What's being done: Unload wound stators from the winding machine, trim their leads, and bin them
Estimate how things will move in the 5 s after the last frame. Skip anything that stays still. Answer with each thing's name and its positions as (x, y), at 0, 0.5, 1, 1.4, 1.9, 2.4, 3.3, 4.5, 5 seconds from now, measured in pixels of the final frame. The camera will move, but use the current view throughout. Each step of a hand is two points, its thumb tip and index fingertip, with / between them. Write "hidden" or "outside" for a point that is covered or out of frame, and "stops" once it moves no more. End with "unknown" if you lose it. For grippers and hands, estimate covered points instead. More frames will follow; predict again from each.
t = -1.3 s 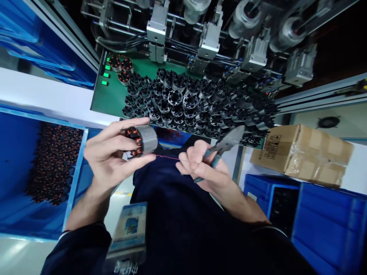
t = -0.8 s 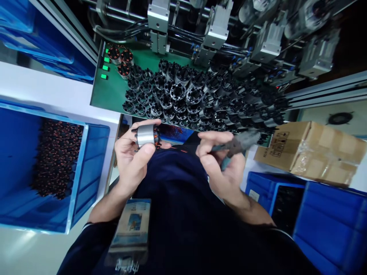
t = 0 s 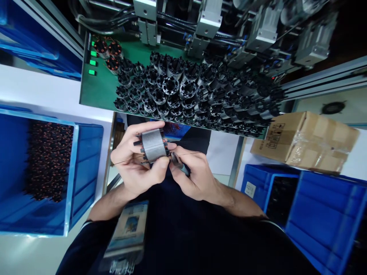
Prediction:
wire cutters with teal handles: (179, 163) (177, 152) (179, 152) (173, 156) (183, 158) (184, 162) (238, 167) (226, 138) (182, 166)
copper-wound stator: (153, 145) (102, 153) (67, 179) (65, 173) hidden hidden hidden hidden hidden
copper-wound stator: (114, 63) (114, 63) (114, 63) (114, 63) (114, 63) (104, 70) (160, 153) (158, 141) (157, 141)
left hand: (172, 159)/(167, 154) (113, 158)/(107, 156) (77, 182)/(77, 182) (72, 175)/(70, 171) (102, 83)/(102, 64) (113, 79)/(108, 76) (179, 162)/(164, 153) (163, 153)/(167, 145) unknown
right hand: (169, 168)/(158, 162) (171, 156)/(167, 156) (172, 157)/(174, 157) (166, 161)/(169, 160) (178, 162)/(176, 160) (180, 165)/(177, 163) (176, 178)/(168, 157) (198, 164)/(191, 161) (173, 169)/(171, 170)

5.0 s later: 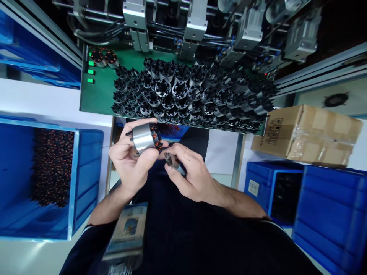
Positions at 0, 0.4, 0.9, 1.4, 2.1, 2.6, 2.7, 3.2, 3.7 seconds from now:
wire cutters with teal handles: (174, 163) (173, 164) (171, 155) (172, 143) (166, 147) (169, 148) (176, 148) (180, 148) (186, 130)
copper-wound stator: (147, 140) (147, 140) (148, 141) (42, 180) (68, 189) hidden hidden hidden hidden
copper-wound stator: (98, 57) (98, 57) (98, 57) (98, 57) (98, 57) (98, 57) (98, 57) (83, 90) (128, 141)
right hand: (165, 167)/(164, 167) (163, 168)/(168, 173) (165, 159)/(160, 161) (170, 150)/(168, 149) (162, 153)/(163, 152) (166, 153)/(164, 152) (173, 152)/(171, 151) (173, 149)/(171, 150) (132, 149)/(133, 132)

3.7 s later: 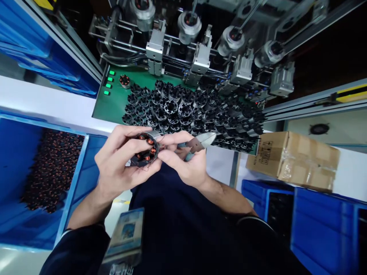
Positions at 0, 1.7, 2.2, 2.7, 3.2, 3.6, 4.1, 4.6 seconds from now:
wire cutters with teal handles: (195, 145) (178, 170) (176, 157) (172, 158) (169, 159) (166, 164) (180, 163) (207, 139)
copper-wound stator: (146, 149) hidden (151, 148) (34, 210) (63, 205) hidden hidden hidden
copper-wound stator: (124, 81) (124, 81) (124, 81) (124, 81) (124, 81) (124, 81) (117, 83) (139, 137)
right hand: (154, 155)/(150, 142) (170, 173)/(168, 175) (174, 163)/(167, 162) unknown

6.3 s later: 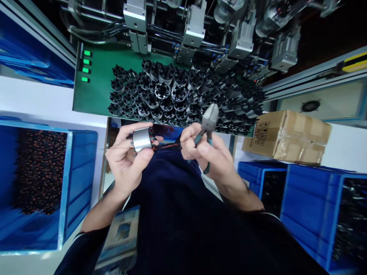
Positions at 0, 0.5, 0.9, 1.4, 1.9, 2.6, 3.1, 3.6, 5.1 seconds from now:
wire cutters with teal handles: (207, 128) (175, 167) (175, 166) (174, 161) (163, 139) (161, 146) (153, 147) (152, 149) (88, 173)
copper-wound stator: (146, 148) (146, 148) (147, 149) (152, 144) (150, 135) (18, 230) (52, 219) hidden hidden
right hand: (191, 152)/(183, 150) (166, 170)/(161, 169) (166, 171)/(163, 170) (168, 166)/(173, 171) (161, 146)/(159, 148) (160, 152)/(160, 151) (152, 154)/(153, 152) (152, 156)/(153, 154) (97, 170)/(77, 174)

